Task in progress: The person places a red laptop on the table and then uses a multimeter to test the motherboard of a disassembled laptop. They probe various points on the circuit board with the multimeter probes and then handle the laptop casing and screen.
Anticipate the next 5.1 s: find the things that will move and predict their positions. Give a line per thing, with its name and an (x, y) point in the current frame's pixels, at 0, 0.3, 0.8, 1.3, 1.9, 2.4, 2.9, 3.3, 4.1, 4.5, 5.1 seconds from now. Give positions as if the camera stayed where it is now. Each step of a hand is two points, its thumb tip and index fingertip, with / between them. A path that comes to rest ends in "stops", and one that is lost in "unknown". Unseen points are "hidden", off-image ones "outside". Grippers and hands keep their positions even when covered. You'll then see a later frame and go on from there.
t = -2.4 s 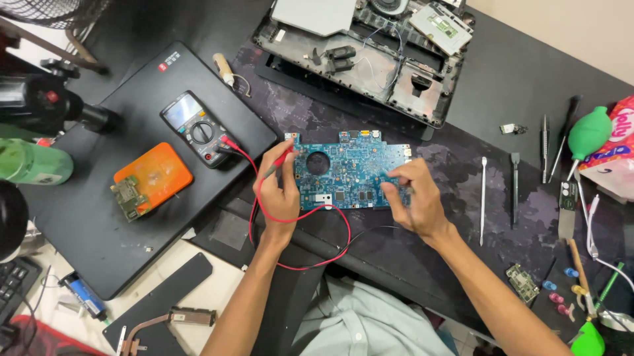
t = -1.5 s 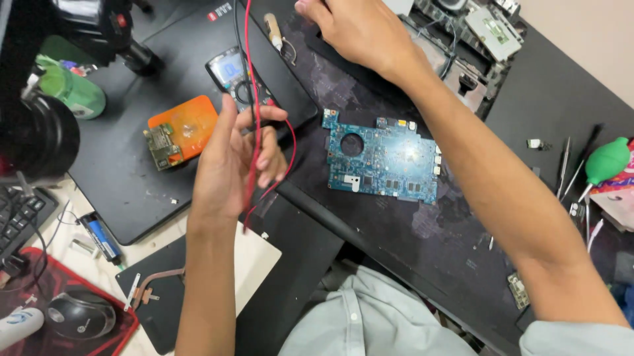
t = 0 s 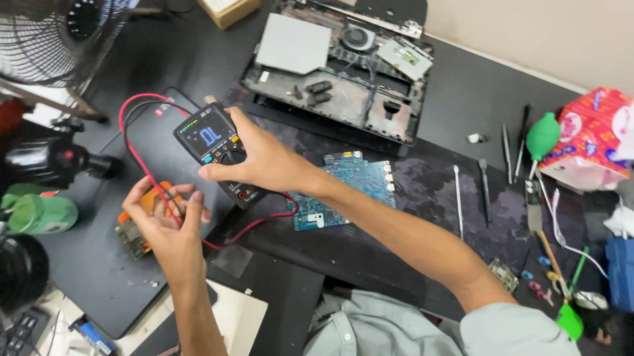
black digital multimeter: (222, 155) (442, 154) (519, 113) (500, 104) (507, 109) (507, 110) (507, 109) (507, 108) (511, 105) stops
red and black multimeter probe leads: (149, 173) (296, 166) (470, 178) (472, 162) (458, 175) stops
blue laptop motherboard: (352, 188) (352, 188) (352, 188) (352, 188) (352, 188) (352, 188) (352, 188) (352, 188) (352, 188) (356, 191) (329, 203)
left hand: (202, 195)/(157, 178) (310, 211)/(297, 190) (482, 202)/(476, 179) (479, 200)/(477, 181) (422, 199)/(427, 184) (405, 196)/(411, 189) (410, 195)/(414, 190) (407, 196)/(413, 190) (336, 202)/(334, 189) (383, 237)/(354, 185) (338, 225)/(333, 211)
right hand: (207, 177)/(219, 111) (435, 170)/(421, 105) (504, 118)/(519, 95) (494, 101)/(498, 88) (527, 103)/(525, 89) (516, 117)/(521, 110) (518, 114)/(517, 108) (520, 114)/(516, 110) (444, 184)/(436, 169) (419, 192)/(403, 184) (379, 262)/(388, 178)

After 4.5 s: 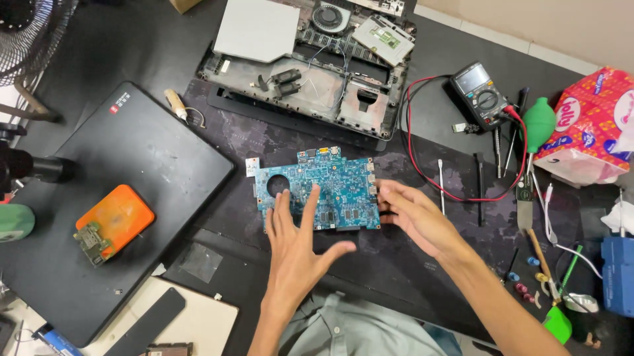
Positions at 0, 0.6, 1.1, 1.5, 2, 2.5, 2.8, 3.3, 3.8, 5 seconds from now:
blue laptop motherboard: (319, 192) (292, 205) (342, 203) (333, 206) (327, 202) (327, 204) (328, 203) (328, 202) (329, 202) (323, 203)
silver optical drive: (257, 28) (257, 28) (257, 28) (257, 28) (257, 28) (257, 28) (257, 28) (257, 28) (257, 28) (268, 13)
left hand: (344, 242)/(312, 188) (296, 230)/(293, 214) (279, 226)/(264, 204) (275, 217)/(267, 195) (304, 218)/(292, 195) (304, 218)/(293, 196) (305, 218)/(293, 197) (303, 217)/(293, 197) (302, 216)/(292, 196) (306, 42)/outside
right hand: (385, 192)/(370, 182) (332, 274)/(339, 183) (360, 253)/(357, 178) (354, 251)/(347, 185) (341, 244)/(339, 194) (340, 246)/(338, 195) (338, 248)/(337, 196) (338, 246)/(336, 196) (337, 242)/(336, 196) (367, 172)/(370, 149)

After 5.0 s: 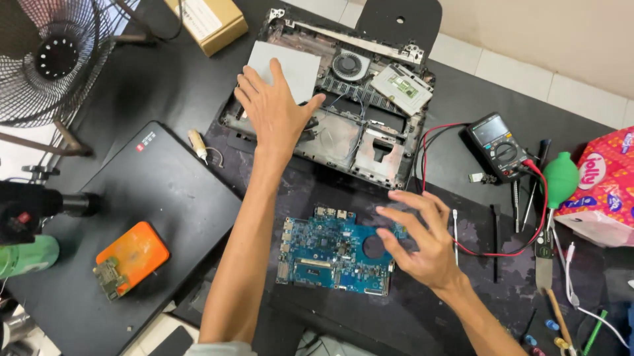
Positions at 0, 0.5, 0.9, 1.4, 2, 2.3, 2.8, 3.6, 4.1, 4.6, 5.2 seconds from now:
silver optical drive: (283, 74) (283, 78) (209, 83) (194, 138) (289, 211) (300, 162) (323, 113) (323, 113) (323, 113) (324, 177) (277, 290)
laptop bottom casing with fan: (330, 107) (330, 107) (327, 111) (336, 122) (310, 197) (311, 139) (333, 102) (336, 101) (334, 104) (333, 152) (285, 267)
left hand: (319, 100)/(270, 63) (315, 98)/(262, 59) (242, 106)/(192, 96) (222, 160)/(175, 150) (324, 244)/(271, 220) (336, 194)/(287, 169) (260, 101)/(231, 90) (271, 101)/(239, 93) (269, 104)/(241, 100) (255, 159)/(229, 148) (207, 271)/(180, 257)
right hand: (378, 237)/(382, 215) (415, 179)/(425, 161) (401, 188)/(413, 163) (422, 199)/(429, 167) (409, 271)/(415, 233) (406, 219)/(414, 182) (421, 160)/(426, 134) (404, 146)/(401, 139) (409, 156)/(414, 145) (409, 218)/(411, 189) (371, 313)/(365, 299)

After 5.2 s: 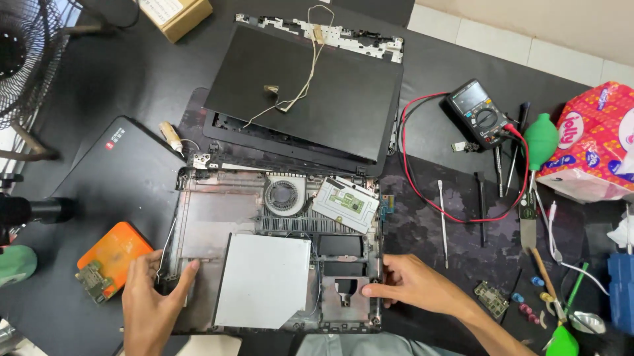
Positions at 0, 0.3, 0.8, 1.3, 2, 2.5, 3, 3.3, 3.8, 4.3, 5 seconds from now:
laptop LCD screen panel: (302, 91) (302, 91) (292, 85) (302, 30) (307, 34) (313, 20) (319, 6) (371, 3) (396, 5) (478, 5) (475, 3)
thin beige display cable: (309, 74) (309, 74) (309, 74) (309, 74) (309, 74) (309, 74) (309, 74) (309, 74) (309, 74) (309, 74) (355, 14)
left hand: (195, 265)/(163, 254) (194, 264)/(152, 246) (197, 261)/(155, 252) (198, 264)/(160, 258) (199, 264)/(162, 257) (202, 264)/(164, 257) (207, 257)/(170, 239) (285, 197)/(276, 173) (301, 154)/(305, 144) (338, 89)/(328, 82) (349, 49)/(359, 43)
right hand: (366, 289)/(358, 275) (367, 261)/(388, 264) (350, 153)/(341, 122) (389, 44)/(378, 35) (392, 40)/(382, 35) (390, 4)/outside (410, 15)/(422, 15) (454, 32)/(457, 26) (476, 40)/(477, 36) (541, 47)/(551, 50) (532, 43)/(544, 47)

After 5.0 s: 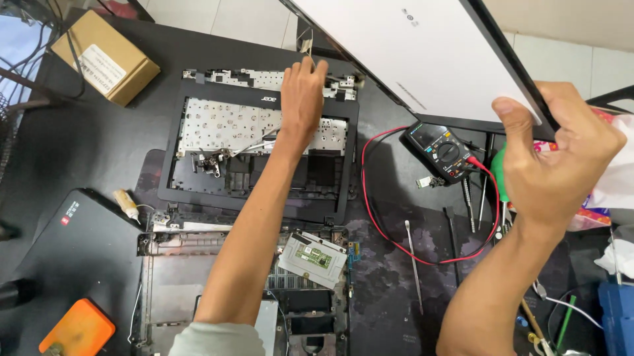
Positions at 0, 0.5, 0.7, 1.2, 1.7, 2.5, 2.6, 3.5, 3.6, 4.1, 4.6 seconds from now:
laptop LCD screen panel: (426, 54) (455, 61) (452, 69) (425, 73) (433, 92) (430, 74) (424, 69) (266, 95) (259, 108) (281, 136) (285, 143)
black Acer screen bezel: (260, 153) (260, 153) (260, 153) (264, 147) (254, 152) (237, 122) (244, 114) (236, 238) stops
thin beige display cable: (307, 44) (266, 68) (277, 128) (262, 169) (262, 163) (250, 144) (254, 139) (278, 162) stops
left hand: (309, 78)/(319, 70) (257, 88)/(259, 78) (251, 156)/(270, 139) (289, 218)/(280, 200) (289, 210)/(273, 201) (281, 175)/(266, 167) (283, 171)/(270, 165) (243, 269)/(236, 246) (219, 299)/(209, 273) outside/(196, 355) outside/(214, 354)
right hand: (499, 100)/(515, 100) (524, 113)/(535, 106) (519, 120)/(528, 111) (502, 127)/(517, 110) (497, 131)/(505, 115) (505, 118)/(519, 156) (498, 116)/(514, 141) (369, 143)/(340, 131) (362, 147)/(334, 138) (344, 184)/(328, 165) (346, 196)/(329, 174)

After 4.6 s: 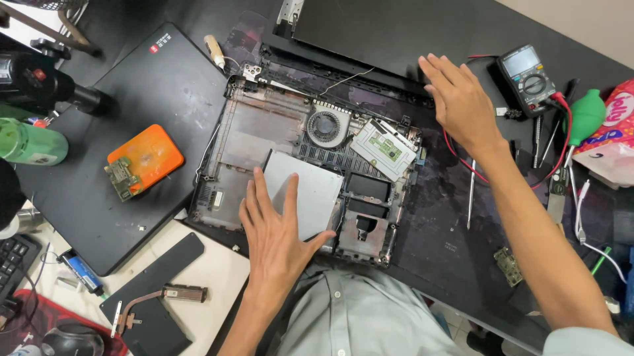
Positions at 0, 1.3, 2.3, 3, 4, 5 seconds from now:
silver optical drive: (300, 198) (250, 150) (248, 170) (293, 32) (325, 1) (325, 1)
laptop bottom casing with fan: (307, 170) (311, 173) (311, 186) (363, 70) (373, 33) (373, 33)
left hand: (329, 233)/(289, 173) (229, 167)/(200, 144) (231, 196)/(198, 180) (276, 58)/(234, 48) (285, 19)/(259, 0) (216, 149)/(205, 148)
right hand: (428, 90)/(423, 60) (416, 222)/(411, 210) (405, 231)/(406, 211) (480, 125)/(484, 99) (474, 65)/(489, 39) (406, 224)/(407, 217)

